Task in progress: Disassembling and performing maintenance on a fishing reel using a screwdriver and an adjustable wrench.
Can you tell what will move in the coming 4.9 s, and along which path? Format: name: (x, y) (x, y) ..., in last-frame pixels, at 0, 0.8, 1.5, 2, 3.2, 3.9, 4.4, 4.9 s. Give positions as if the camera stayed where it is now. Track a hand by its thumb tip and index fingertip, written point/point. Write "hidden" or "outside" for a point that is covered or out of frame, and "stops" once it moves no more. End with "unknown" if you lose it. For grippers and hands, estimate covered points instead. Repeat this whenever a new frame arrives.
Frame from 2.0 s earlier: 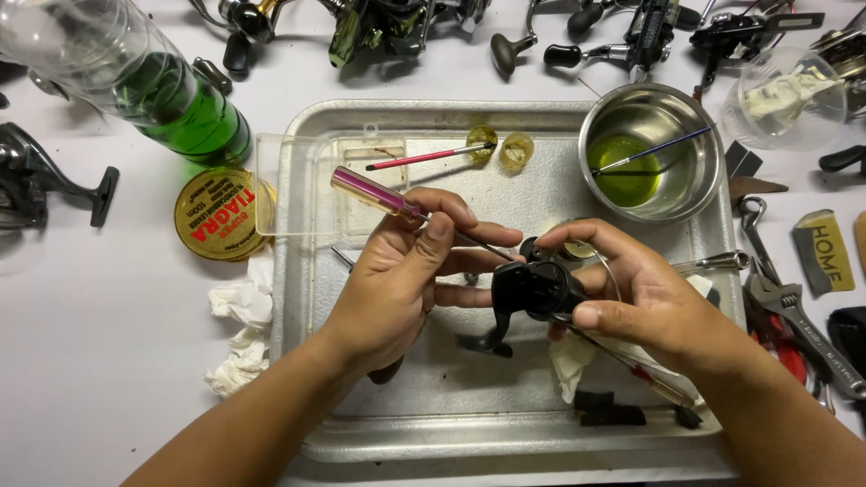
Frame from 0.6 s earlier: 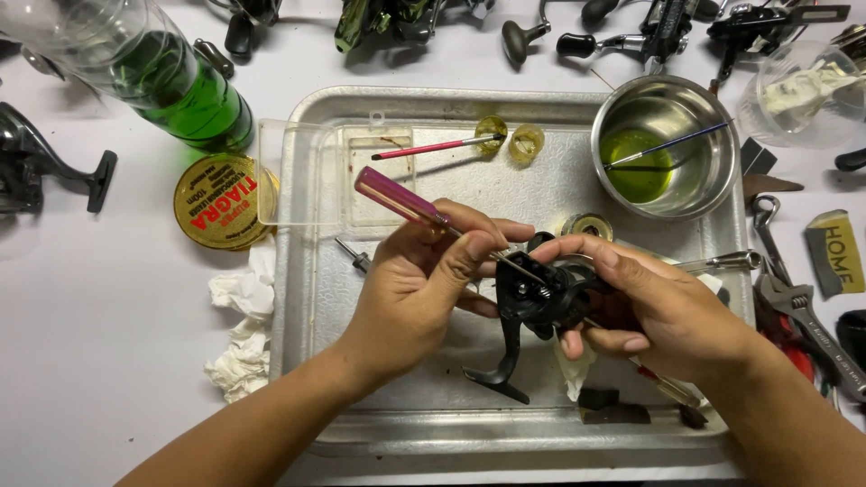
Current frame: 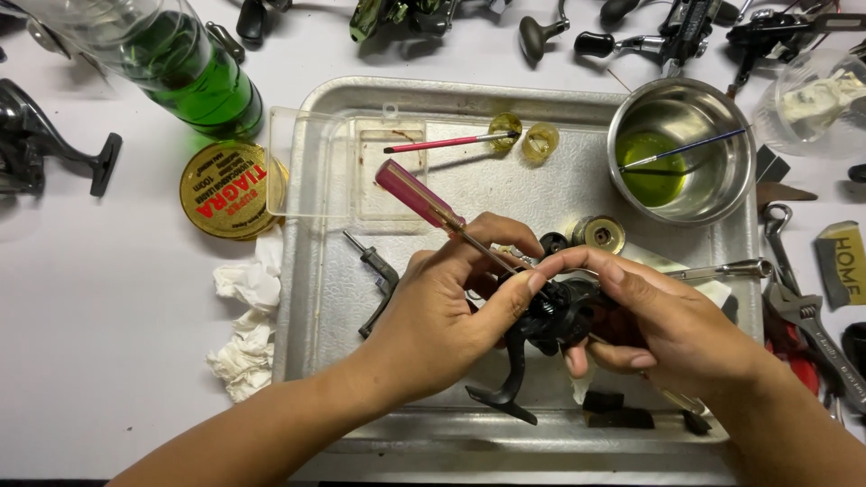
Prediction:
pink-handled screwdriver: (457, 227) (425, 237) (432, 248) (444, 265) (430, 255) (449, 281) (468, 273) (461, 248)
black partly disassembled fishing reel: (548, 315) (538, 306) (537, 313) (552, 326) (535, 309) (543, 322) (549, 334) (540, 323)
left hand: (539, 278)/(536, 263) (529, 278)/(513, 276) (529, 281)/(514, 280) (539, 301)/(526, 298) (516, 280)/(512, 287) (524, 299)/(522, 308) (531, 302)/(516, 290) (528, 283)/(506, 275)
right hand: (601, 261)/(534, 280) (541, 349)/(563, 258) (551, 378)/(549, 264) (615, 306)/(541, 284) (540, 372)/(558, 257) (569, 380)/(557, 268) (595, 376)/(550, 277) (593, 365)/(550, 271)

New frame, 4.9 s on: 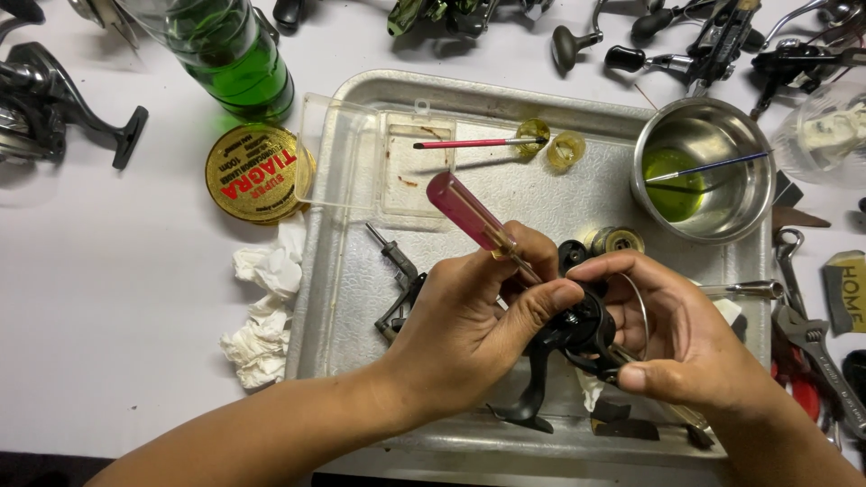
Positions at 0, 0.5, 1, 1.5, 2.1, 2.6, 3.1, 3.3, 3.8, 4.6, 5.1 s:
pink-handled screwdriver: (503, 249) (494, 247) (497, 251) (472, 258) (492, 244) (517, 254) (519, 236) (510, 233) (519, 252) (528, 214) (616, 297)
black partly disassembled fishing reel: (571, 329) (567, 323) (565, 320) (584, 322) (601, 312) (608, 334) (584, 330) (576, 323) (580, 330) (573, 347) (573, 410)
left hand: (570, 288)/(548, 279) (562, 283)/(537, 275) (515, 244)/(536, 215) (484, 242)/(503, 255) (503, 234)/(514, 234) (561, 281)/(568, 275) (568, 282)/(576, 281) (564, 275)/(562, 276) (569, 288)/(577, 278) (571, 277)/(588, 290) (610, 382)/(618, 369)
right hand: (621, 374)/(575, 279) (609, 376)/(580, 277) (618, 358)/(580, 278) (617, 360)/(580, 278) (662, 289)/(587, 288) (697, 286)/(577, 295) (661, 328)/(577, 267) (556, 382)/(576, 276) (565, 378)/(582, 277) (645, 397)/(594, 252) (631, 290)/(639, 179)

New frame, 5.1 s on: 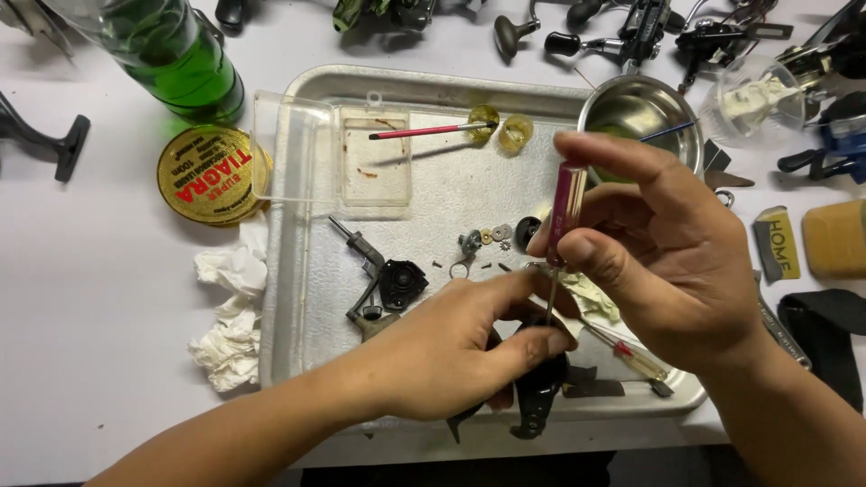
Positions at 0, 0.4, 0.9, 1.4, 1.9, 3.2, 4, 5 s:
pink-handled screwdriver: (558, 257) (539, 257) (543, 260) (423, 171) (400, 151) (408, 171) (401, 187) (392, 173)
black partly disassembled fishing reel: (532, 369) (526, 372) (520, 379) (497, 296) (501, 269) (505, 278) (496, 275) (486, 269)
left hand: (561, 337)/(570, 327) (563, 355)/(551, 344) (562, 368)/(557, 358) (514, 259)/(493, 246) (500, 222)/(479, 213) (507, 238)/(497, 234) (497, 234)/(487, 240) (493, 222)/(479, 229)
right hand: (569, 248)/(568, 147) (548, 245)/(546, 146) (552, 251)/(562, 142) (531, 283)/(533, 157) (497, 346)/(532, 212) (585, 226)/(524, 219) (547, 299)/(513, 218) (498, 329)/(520, 220)

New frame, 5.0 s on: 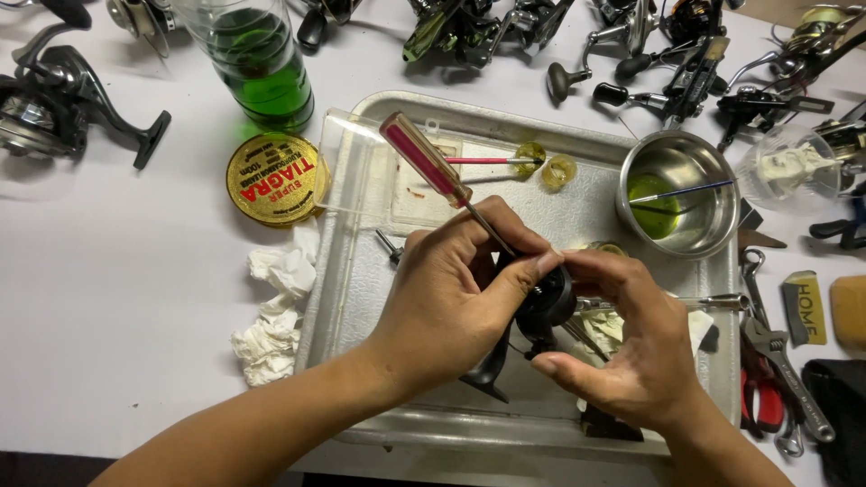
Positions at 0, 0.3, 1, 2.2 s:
pink-handled screwdriver: (464, 202) (424, 146) (422, 150) (538, 259)
black partly disassembled fishing reel: (536, 300) (511, 277) (501, 285) (531, 338)
steel adjustable wrench: (785, 371) (785, 371) (785, 371) outside
left hand: (554, 258)/(541, 263) (528, 228)/(519, 218) (527, 232)/(516, 232) (558, 293)/(532, 311)
right hand: (537, 360)/(568, 257) (729, 258)/(726, 231) (854, 336)/(824, 314) outside

